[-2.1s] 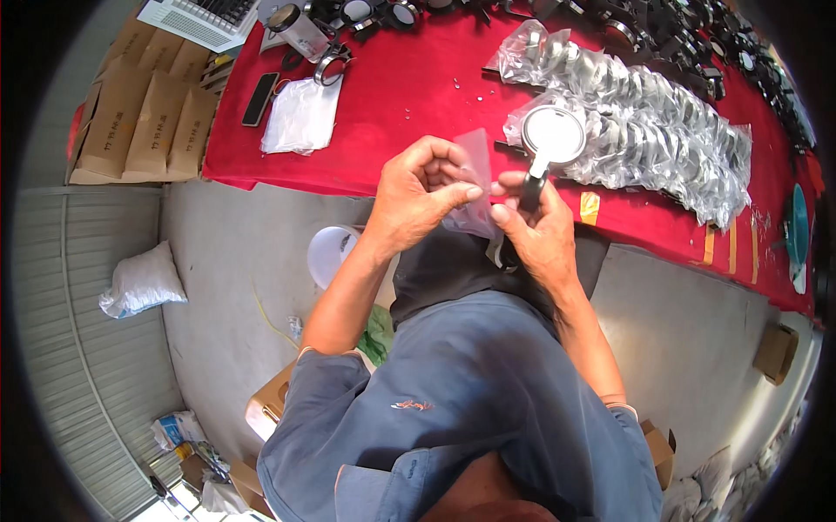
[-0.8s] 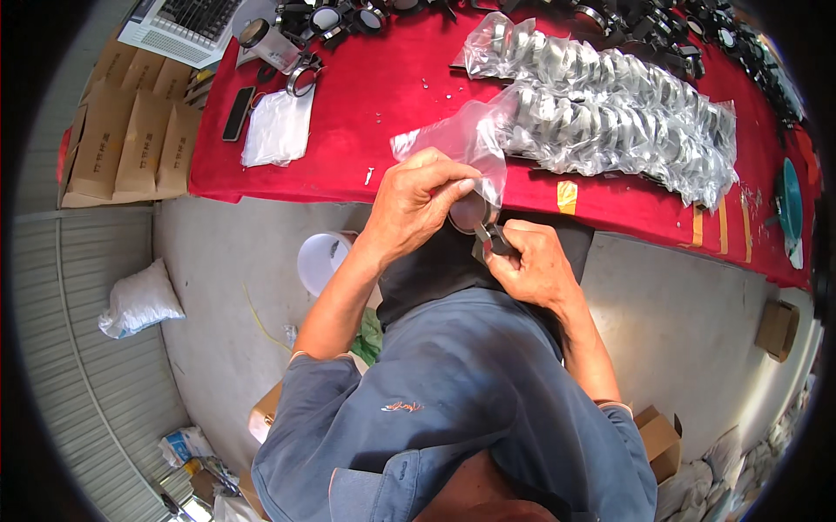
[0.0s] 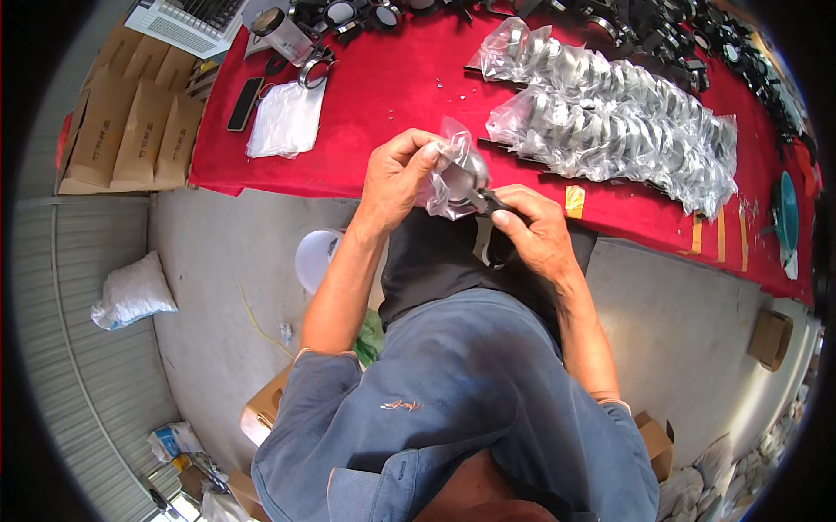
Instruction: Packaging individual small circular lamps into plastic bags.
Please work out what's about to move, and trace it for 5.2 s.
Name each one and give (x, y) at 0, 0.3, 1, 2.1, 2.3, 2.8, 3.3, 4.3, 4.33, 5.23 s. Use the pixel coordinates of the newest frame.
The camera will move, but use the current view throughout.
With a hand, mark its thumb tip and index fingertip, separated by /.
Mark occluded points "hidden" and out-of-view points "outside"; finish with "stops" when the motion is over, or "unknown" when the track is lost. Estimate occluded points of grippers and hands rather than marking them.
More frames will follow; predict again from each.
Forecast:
round lamp with black handle: (461, 179) (465, 175) (479, 141) (485, 97) (503, 115) stops
clear plastic bag: (452, 170) (462, 164) (465, 148) (480, 99) (501, 116) (495, 119) stops
round lamp with black handle: (313, 72) (313, 72) (313, 72) (313, 72) (313, 72) (313, 72) (313, 70) (336, 48) (340, 52) (469, 212)
left hand: (438, 144)/(448, 151) (444, 150)/(452, 155) (476, 203)/(476, 183) (467, 129)/(474, 103) (481, 127)/(490, 109) (468, 133)/(460, 111) (316, 82)/(303, 70) (332, 56)/(330, 48) (338, 64)/(337, 55) (294, 127)/(283, 122)
right hand: (491, 215)/(489, 203) (485, 211)/(490, 197) (485, 187)/(490, 177) (518, 191)/(513, 180) (535, 193)/(531, 181) (540, 193)/(538, 185) (538, 195)/(536, 190) (515, 190)/(511, 182) (516, 190)/(512, 182) (481, 269)/(483, 262)

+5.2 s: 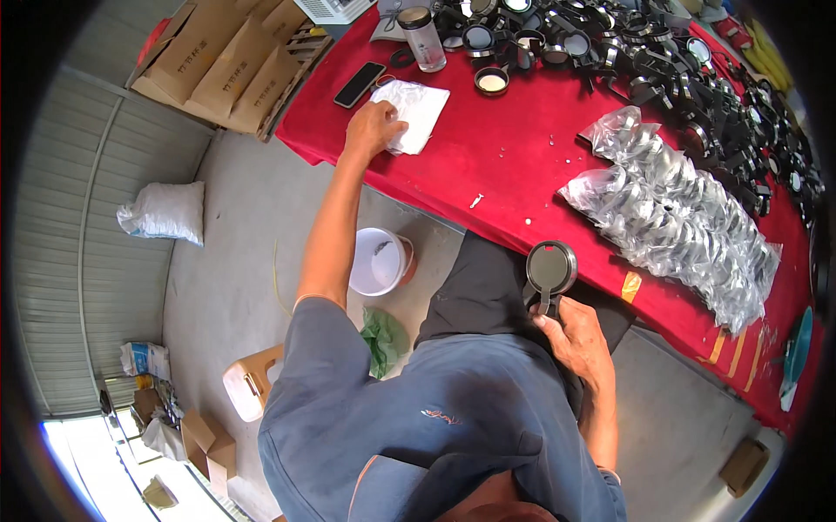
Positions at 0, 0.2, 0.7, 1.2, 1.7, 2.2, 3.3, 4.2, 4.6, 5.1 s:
round lamp with black handle: (551, 268) (560, 269) (598, 228) (612, 196) (619, 193) (646, 210) (580, 261) (562, 242) (575, 212) (583, 208)
clear plastic bag: hidden hidden (425, 87) (551, 206) (565, 219) (581, 209) (582, 216) (557, 236) (568, 209) (578, 220)
clear plastic bag: hidden hidden (444, 76) (506, 163) (533, 173) stops
left hand: (404, 124)/(393, 115) (396, 116)/(392, 115) (416, 106)/(415, 108) (531, 225)/(529, 226) (559, 225)/(554, 216) (567, 219)/(545, 208) (574, 224)/(572, 215) (566, 222)/(581, 218) (571, 258)/(594, 251) (556, 235)/(552, 225)
right hand: (538, 320)/(540, 314) (545, 320)/(546, 312) (565, 274)/(556, 272) (563, 224)/(565, 212) (556, 227)/(571, 217) (583, 225)/(593, 219) (594, 294)/(581, 312) (565, 273)/(578, 271) (566, 256)/(568, 238) (569, 249)/(574, 228)

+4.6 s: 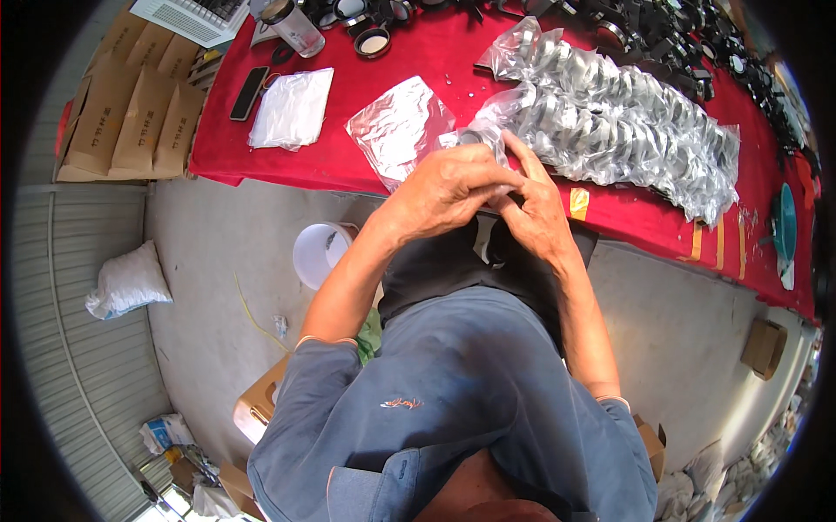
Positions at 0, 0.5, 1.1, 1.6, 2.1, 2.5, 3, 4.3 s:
round lamp with black handle: (481, 144) (490, 136) (432, 99) (499, 46) stops
clear plastic bag: (472, 144) (489, 151) (440, 108) (498, 48) stops
round lamp with black handle: (372, 43) (372, 43) (372, 43) (372, 43) (374, 43) (375, 43) (356, 67) (417, 188)
clear plastic bag: (398, 127) (398, 127) (398, 127) (398, 127) (398, 127) (407, 144) (391, 164) (392, 162)
left hand: (496, 192)/(518, 178) (474, 174)/(470, 165) (463, 144)/(455, 129) (466, 57)/(472, 50) (415, 45)/(410, 30) (377, 60)/(363, 45) (353, 92)/(347, 88) (388, 143)/(383, 129)
right hand: (493, 193)/(491, 173) (493, 184)/(493, 161) (492, 177)/(487, 147) (527, 186)/(524, 177) (529, 192)/(528, 181) (438, 187)/(436, 169) (435, 196)/(434, 172) (458, 220)/(466, 210)

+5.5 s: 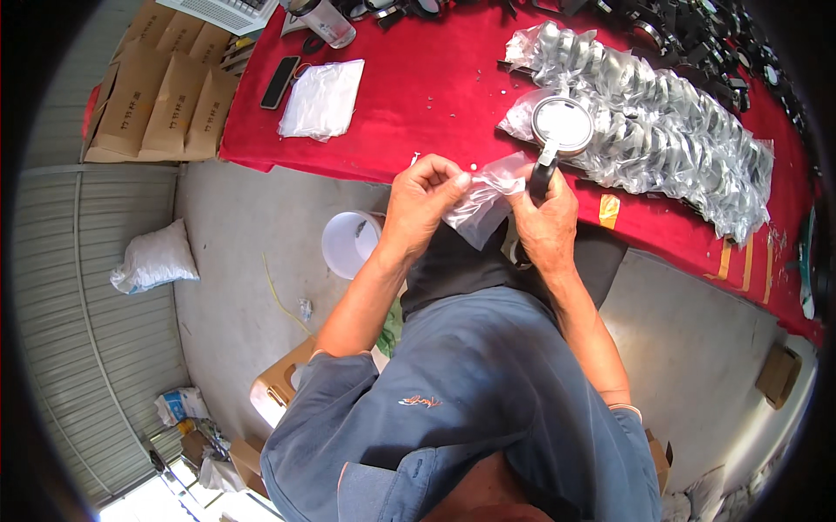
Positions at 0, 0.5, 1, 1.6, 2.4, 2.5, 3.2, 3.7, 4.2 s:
round lamp with black handle: (562, 125) (541, 188) (525, 203) (513, 167) (470, 97) (475, 87) (537, 109) (526, 109) (526, 109)
clear plastic bag: (485, 197) (492, 189) (520, 188) (507, 175) (472, 107) (475, 98) (534, 110) (521, 109) (521, 109)
left hand: (467, 179)/(461, 180) (480, 162)/(464, 167) (504, 189)/(497, 190) (488, 209)/(489, 206) (484, 152)/(464, 129) (481, 140)/(463, 117) (518, 134)/(520, 111) (455, 6)/(423, 22) (387, 22)/(376, 24)
right hand: (506, 182)/(515, 176) (543, 248)/(541, 243) (537, 233)/(531, 260) (515, 222)/(514, 195) (506, 195)/(508, 175) (516, 193)/(518, 174) (542, 195)/(543, 187) stops

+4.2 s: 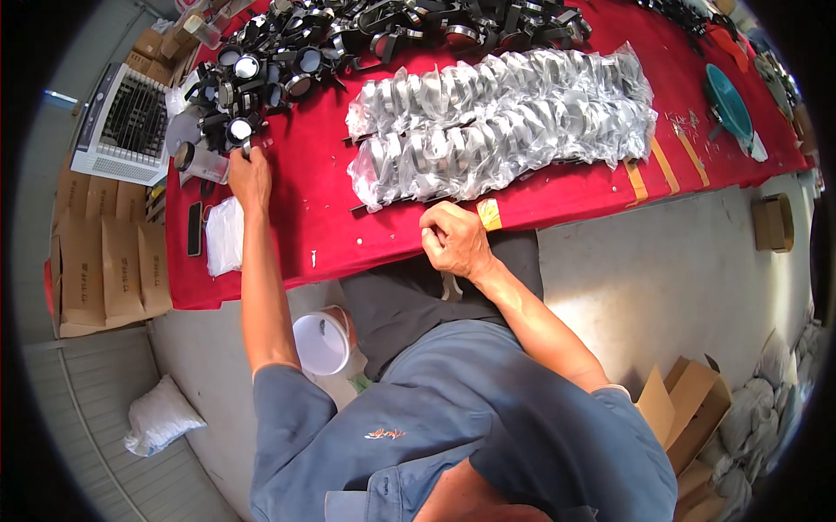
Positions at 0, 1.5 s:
round lamp with black handle: (240, 130) (386, 272)
left hand: (252, 146)/(247, 150) (219, 231)/(219, 230)
right hand: (429, 229)/(429, 226) (419, 312)/(417, 309)

